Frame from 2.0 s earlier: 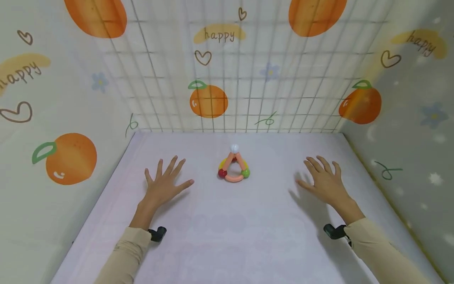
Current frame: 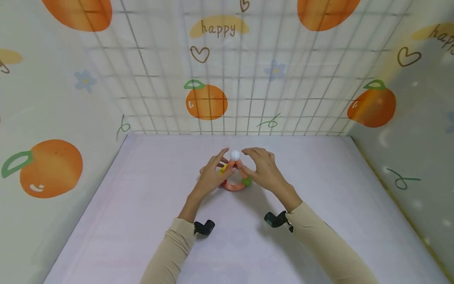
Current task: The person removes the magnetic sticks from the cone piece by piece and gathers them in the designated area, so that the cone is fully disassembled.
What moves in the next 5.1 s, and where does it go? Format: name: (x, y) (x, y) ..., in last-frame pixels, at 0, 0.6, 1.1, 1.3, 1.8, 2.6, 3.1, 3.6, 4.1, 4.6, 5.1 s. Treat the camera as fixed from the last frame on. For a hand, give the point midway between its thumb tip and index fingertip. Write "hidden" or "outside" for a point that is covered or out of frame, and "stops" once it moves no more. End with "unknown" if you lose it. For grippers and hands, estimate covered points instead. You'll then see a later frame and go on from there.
white magnetic ball: (235, 155) (235, 155) (235, 154) (235, 155) (242, 151) (267, 160) (265, 162) (264, 166) (258, 166) stops
right hand: (240, 160) (233, 158) (232, 157) (232, 158) (239, 152) (263, 161) (263, 163) (263, 166) (258, 163) (241, 164) (236, 165)

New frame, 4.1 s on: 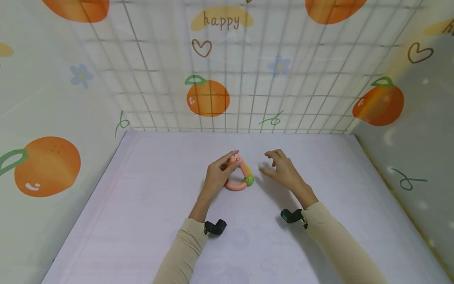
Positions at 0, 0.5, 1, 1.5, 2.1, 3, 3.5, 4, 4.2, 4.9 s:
straight pink magnetic stick: (244, 169) (244, 169) (243, 166) (248, 168) (257, 170) (266, 175) (267, 179) (267, 182) (267, 182) (257, 180)
right hand: (260, 162) (244, 163) (239, 164) (246, 164) (257, 167) (271, 173) (274, 178) (273, 183) (273, 184) (251, 177)

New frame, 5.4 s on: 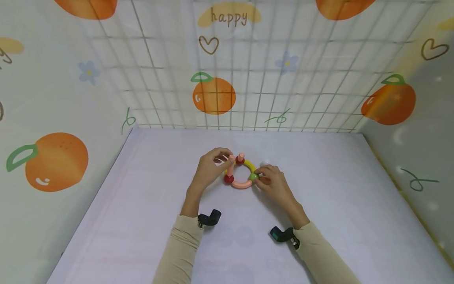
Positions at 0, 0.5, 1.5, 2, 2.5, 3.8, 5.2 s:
straight pink magnetic stick: (231, 166) (228, 168) (215, 177) stops
straight pink magnetic stick: (241, 156) (241, 156) (241, 156) (241, 156) (241, 156) (248, 147) (275, 170)
left hand: (231, 158) (221, 162) (200, 177) (204, 174) (231, 158) (239, 158) (239, 161)
right hand: (252, 177) (252, 177) (253, 177) (253, 177) (250, 165) (252, 146) (282, 170)

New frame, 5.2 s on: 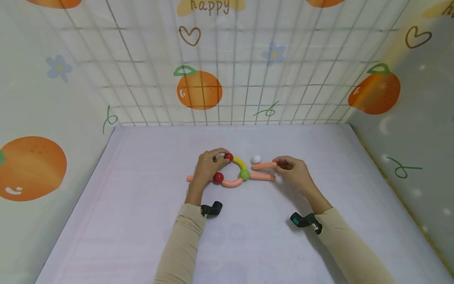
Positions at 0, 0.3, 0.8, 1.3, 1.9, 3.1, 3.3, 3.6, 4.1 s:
red magnetic ball: (228, 158) (229, 159) (226, 168) stops
left hand: (228, 157) (228, 158) (230, 156) (243, 173) (239, 178) stops
right hand: (272, 164) (273, 167) (274, 165) (272, 175) (265, 181) (266, 185) stops

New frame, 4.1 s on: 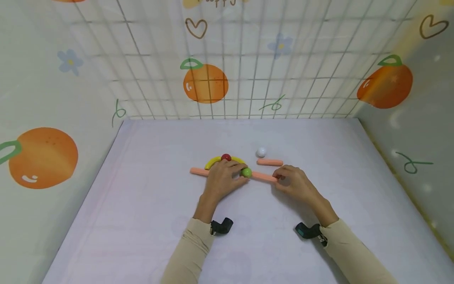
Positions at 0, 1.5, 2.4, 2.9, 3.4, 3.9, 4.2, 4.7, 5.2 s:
straight pink magnetic stick: (265, 177) (269, 167) stops
straight pink magnetic stick: (201, 172) (201, 172) (201, 172) (203, 179) (206, 186) (208, 194) (213, 191) (236, 186) (240, 185)
green magnetic ball: (247, 172) (245, 171) (244, 172) (247, 172) (250, 169) (229, 151) (229, 150) (227, 150) (217, 156)
red magnetic ball: (226, 158) (226, 158) (226, 158) (228, 156) (232, 155) (206, 156) (204, 158) (201, 160) hidden
curved pink magnetic stick: (236, 178) (236, 178) (236, 178) (236, 181) (238, 179) (232, 163) (233, 163) (232, 163) (226, 165)
curved yellow magnetic stick: (238, 160) (238, 160) (238, 160) (241, 161) (244, 158) (218, 151) (216, 151) (213, 152) (204, 161)
curved yellow magnetic stick: (212, 162) (212, 162) (212, 162) (221, 161) (224, 159) hidden hidden hidden hidden
left hand: (246, 173) (244, 171) (207, 162) (216, 166) (224, 174) (222, 169) (223, 171) (225, 171) (225, 177)
right hand: (273, 181) (277, 169) (269, 178) (263, 183) (262, 186) (258, 190) (254, 189) (245, 187) (248, 185)

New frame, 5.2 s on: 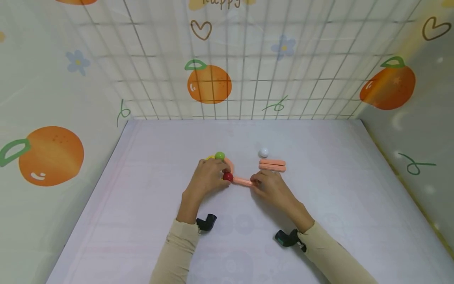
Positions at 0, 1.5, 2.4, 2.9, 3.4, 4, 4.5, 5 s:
straight pink magnetic stick: (244, 182) (259, 178) (272, 170) (271, 172) (272, 171) (272, 170) stops
left hand: (228, 177) (227, 176) (228, 176) (229, 176) (229, 175) (231, 174) (220, 171) (221, 175)
right hand: (250, 184) (271, 183) (281, 174) (279, 174) (281, 172) (280, 170) (271, 174) (245, 174)

